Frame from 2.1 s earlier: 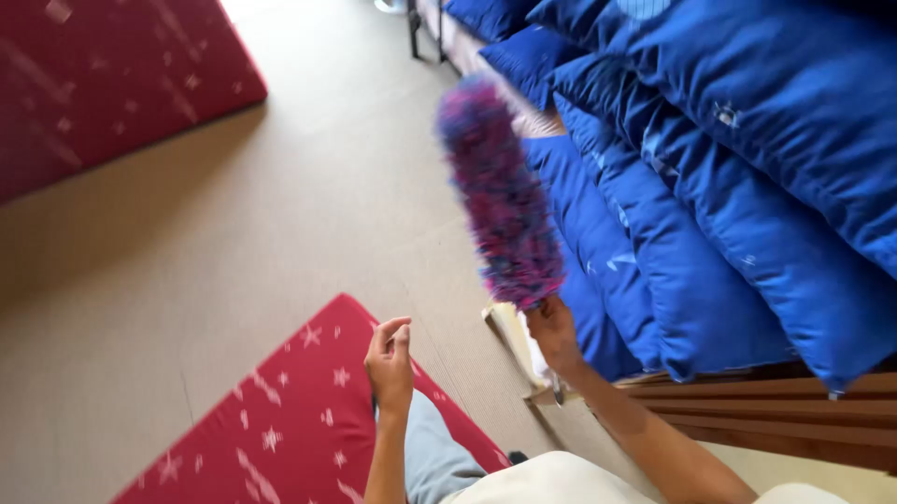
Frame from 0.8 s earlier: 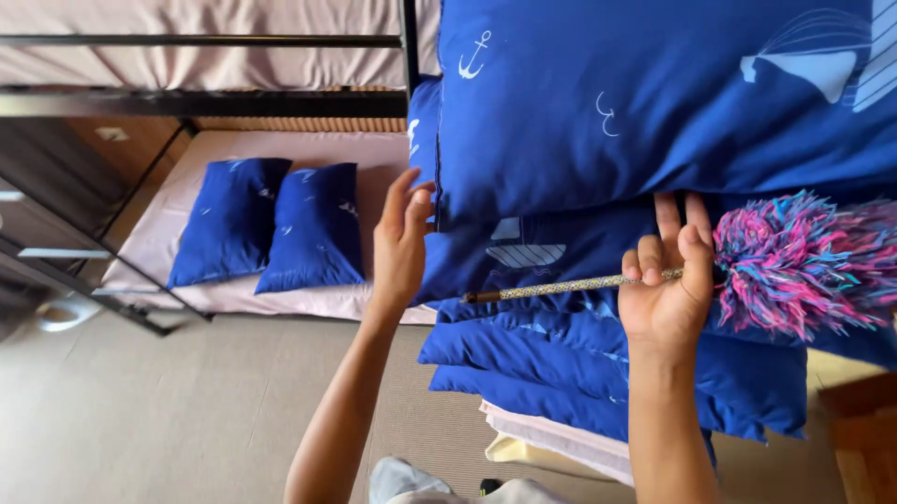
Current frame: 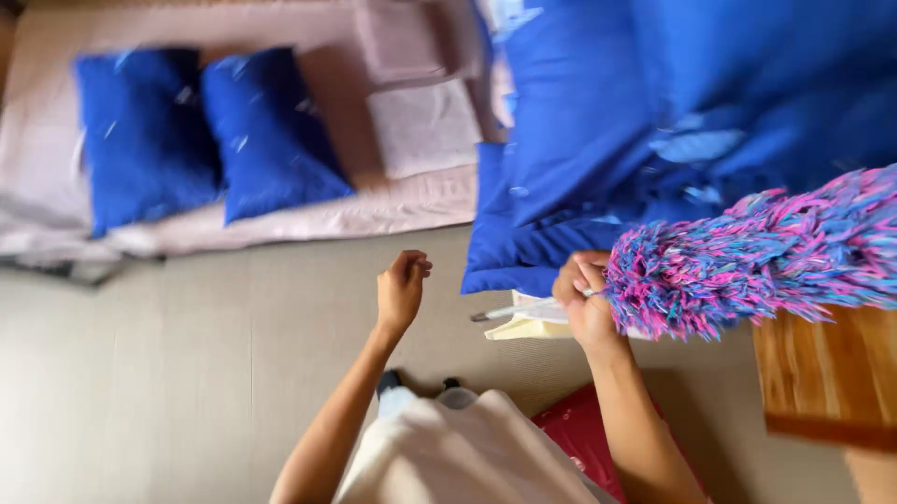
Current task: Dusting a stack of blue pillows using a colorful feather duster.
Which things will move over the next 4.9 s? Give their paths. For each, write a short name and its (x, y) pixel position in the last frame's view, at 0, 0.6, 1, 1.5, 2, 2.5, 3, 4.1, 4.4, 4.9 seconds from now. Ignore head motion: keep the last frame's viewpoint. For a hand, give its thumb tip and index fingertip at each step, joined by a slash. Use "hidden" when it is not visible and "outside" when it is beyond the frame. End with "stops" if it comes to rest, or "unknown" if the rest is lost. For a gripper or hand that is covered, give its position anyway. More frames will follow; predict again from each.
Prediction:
pink, purple and blue feather duster: (715, 273) (423, 177) (309, 144) (325, 116) (282, 98) (308, 234) (462, 370) (544, 429) (493, 411) (455, 408)
blue nautical-print pillow: (273, 136) (273, 136) (273, 136) (273, 136) (236, 158) (266, 281) (341, 403) (384, 502) outside outside
left hand: (417, 264)/(425, 261) (302, 309)/(311, 302) (232, 275)/(238, 272) (210, 232)/(211, 230) (186, 223)/(221, 243) (221, 274)/(225, 271) (289, 394)/(289, 385) (344, 491)/(370, 461) outside outside
right hand: (587, 261)/(583, 260) (427, 275)/(427, 275) (347, 203)/(344, 209) (331, 165)/(337, 160) (270, 165)/(283, 162) (346, 302)/(357, 301) (459, 403)/(457, 423) outside (500, 471)/(491, 486) (470, 486)/(468, 490)

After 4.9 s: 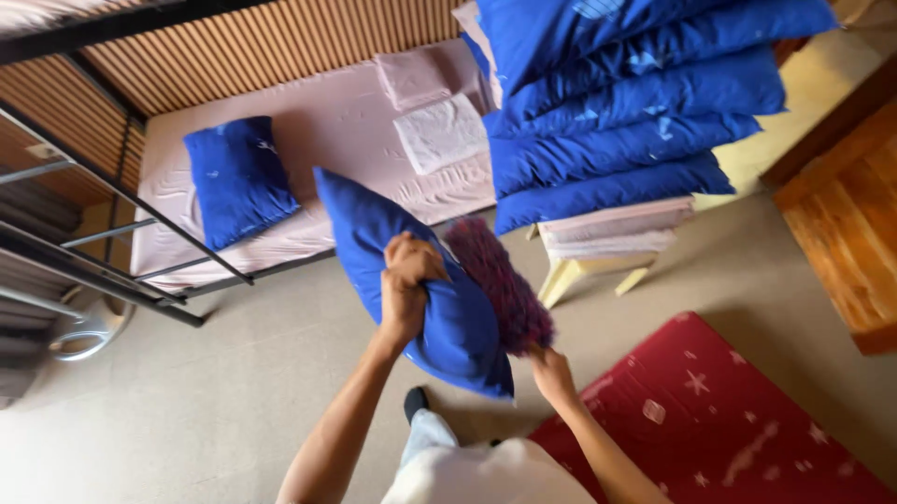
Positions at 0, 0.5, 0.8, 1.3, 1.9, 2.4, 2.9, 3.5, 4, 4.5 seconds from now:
pink, purple and blue feather duster: (505, 291) (531, 330) (491, 280) (467, 277) (540, 294) (574, 286) (716, 302) (444, 277) (327, 284) (359, 276)
blue nautical-print pillow: (435, 297) (446, 302) (428, 308) (412, 310) (474, 277) (439, 286) (505, 319) (356, 356) (236, 407) (240, 379)
left hand: (425, 262)/(445, 269) (453, 259)/(453, 281) (435, 271)/(432, 291) (409, 272)/(405, 292) (457, 223)/(431, 252) (316, 192)/(319, 179) (418, 253)/(411, 260) (346, 299)/(342, 317) (194, 358)/(192, 377) (177, 338)/(174, 354)
right hand: (531, 351)/(531, 363) (543, 371)/(547, 391) (515, 363)/(519, 379) (497, 346)/(496, 363) (531, 318)/(529, 337) (558, 322)/(559, 331) (653, 340)/(656, 344) (472, 386)/(467, 387) (368, 405)/(363, 410) (380, 393)/(376, 406)

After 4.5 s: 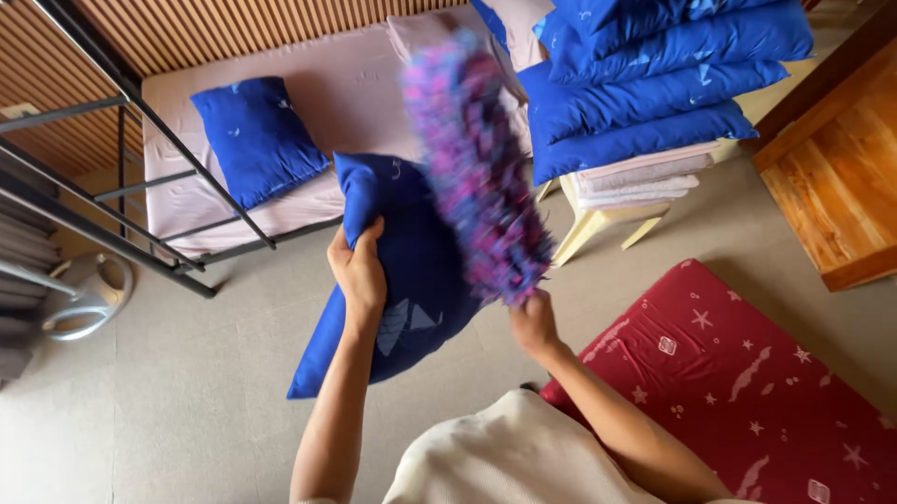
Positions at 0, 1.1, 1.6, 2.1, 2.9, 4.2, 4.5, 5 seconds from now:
pink, purple and blue feather duster: (484, 189) (526, 243) (586, 253) (522, 154) (510, 202) (542, 160) (493, 185) (498, 212)
blue nautical-print pillow: (406, 273) (454, 280) (500, 276) (422, 304) (503, 290) (372, 255) (372, 275) (388, 271)
left hand: (381, 221)/(380, 235) (441, 235)/(439, 251) (491, 235)/(485, 246) (510, 298)/(476, 297) (475, 246)/(463, 225) (261, 196)/(282, 218) (265, 220)/(289, 253) (288, 245)/(318, 264)
right hand: (509, 294)/(503, 307) (530, 290)/(525, 314) (586, 295)/(576, 327) (508, 295)/(526, 283) (493, 293)/(501, 300) (546, 242)/(540, 273) (520, 254)/(525, 280) (503, 250)/(505, 275)

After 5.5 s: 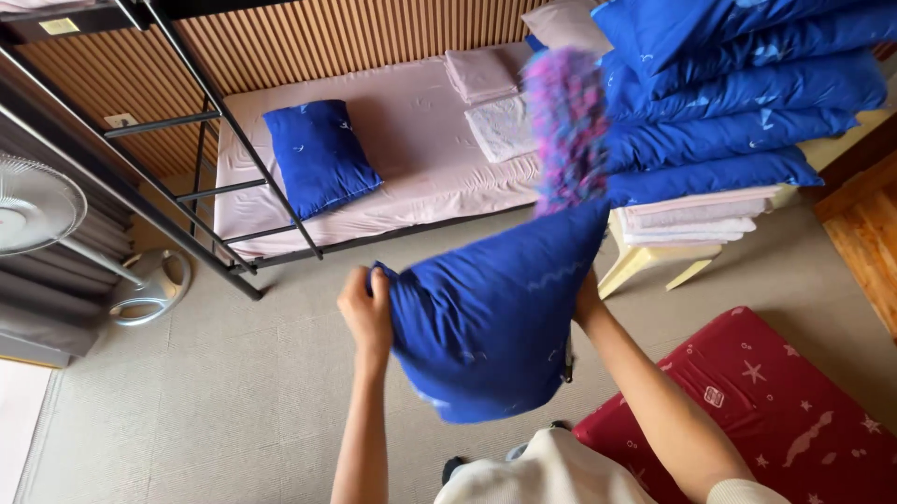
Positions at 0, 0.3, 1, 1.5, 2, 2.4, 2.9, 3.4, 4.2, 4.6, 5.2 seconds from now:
pink, purple and blue feather duster: (570, 147) (570, 143) (630, 273) (579, 245) (608, 271) (694, 262) (684, 190) (457, 175) (551, 194) (556, 170) (614, 146)
blue nautical-print pillow: (488, 311) (523, 285) (484, 301) (435, 299) (464, 302) (505, 300) (505, 305) (538, 305) (480, 246) (471, 262) (488, 271)
left hand: (379, 270)/(381, 287) (556, 302)/(490, 217) (501, 245)/(488, 242) (417, 237)/(402, 241) (419, 228)/(407, 236) (433, 230)/(425, 226) (372, 299)/(344, 289) (467, 297)/(462, 291) (426, 235)/(414, 238) (407, 262)/(400, 259) (386, 250)/(336, 216)
right hand: (565, 244)/(567, 264) (565, 246)/(561, 260) (619, 328)/(607, 353) (577, 290)/(578, 311) (597, 316)/(595, 338) (661, 300)/(648, 311) (634, 254)/(632, 256) (497, 276)/(511, 273) (553, 283)/(559, 292) (539, 265)/(530, 277) (577, 224)/(561, 246)

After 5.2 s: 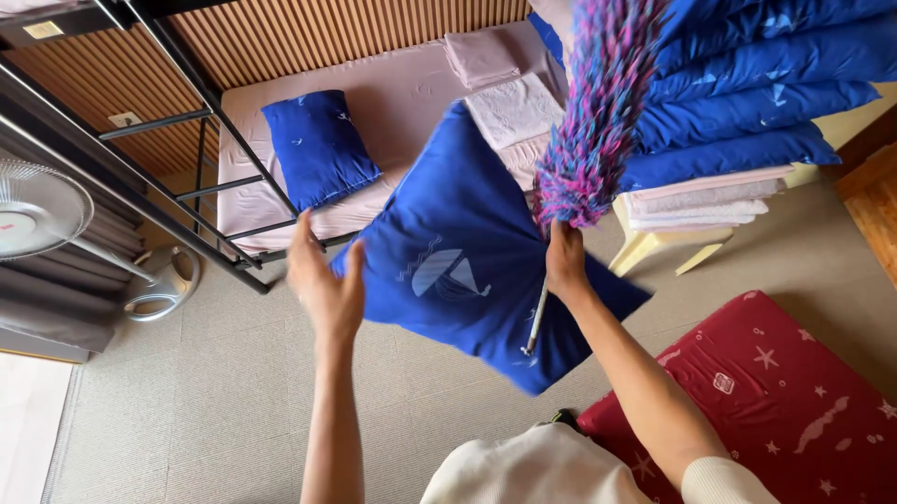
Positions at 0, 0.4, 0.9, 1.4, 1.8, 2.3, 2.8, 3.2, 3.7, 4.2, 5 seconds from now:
pink, purple and blue feather duster: (596, 126) (558, 122) (589, 182) (533, 183) (547, 251) (566, 262) (494, 191) (501, 205) (580, 200) (557, 191) (506, 155)
blue nautical-print pillow: (469, 259) (523, 296) (463, 249) (424, 269) (412, 247) (426, 254) (475, 320) (506, 300) (489, 255) (458, 264) (451, 311)
left hand: (358, 241)/(305, 208) (500, 210)/(485, 219) (427, 203)/(421, 217) (368, 214)/(364, 225) (327, 204)/(331, 212) (343, 207)/(337, 211) (504, 265)/(516, 238) (493, 230)/(475, 211) (396, 213)/(423, 229) (390, 209)/(419, 229) (398, 262)/(401, 283)
right hand: (559, 209)/(544, 232) (557, 241)/(567, 254) (572, 274)/(568, 290) (536, 288)/(537, 291) (545, 290)/(545, 299) (560, 285)/(556, 302) (515, 305)/(524, 293) (494, 320)/(513, 340) (583, 254)/(589, 273) (559, 245)/(549, 280) (522, 225)/(517, 248)

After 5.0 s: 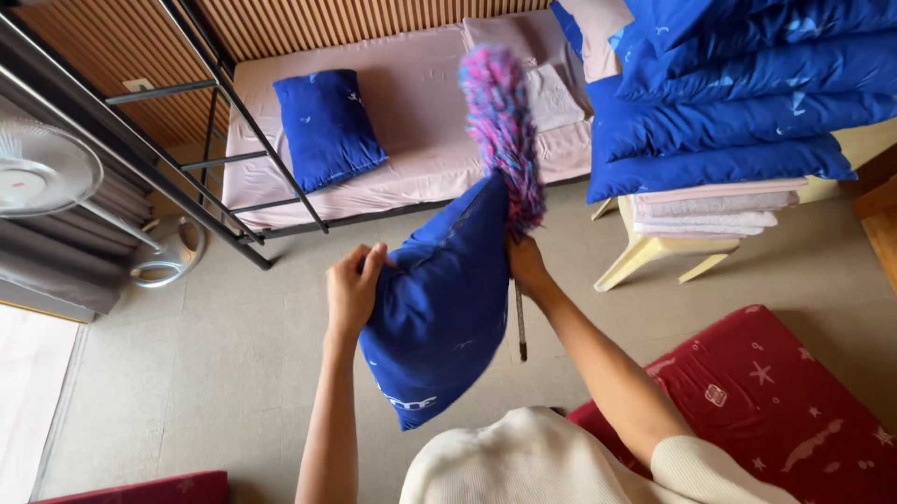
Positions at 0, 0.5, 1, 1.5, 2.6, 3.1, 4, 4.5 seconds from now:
pink, purple and blue feather duster: (507, 147) (553, 145) (603, 208) (549, 210) (561, 234) (526, 194) (431, 171) (446, 58)
blue nautical-print pillow: (437, 301) (471, 281) (438, 241) (390, 222) (456, 223) (447, 209) (352, 192) (363, 99)
left hand: (384, 248)/(386, 269) (428, 222)/(416, 233) (397, 178)/(391, 194) (278, 179)/(269, 191) (320, 272)/(309, 291) (375, 302)/(354, 308) (295, 212)/(302, 229) (306, 75)/(316, 102)
right hand: (518, 220)/(512, 243) (505, 247)/(505, 274) (582, 283)/(579, 277) (539, 247)/(535, 275) (547, 218)/(520, 226) (495, 178)/(497, 213) (412, 199)/(424, 227) (419, 91)/(438, 121)

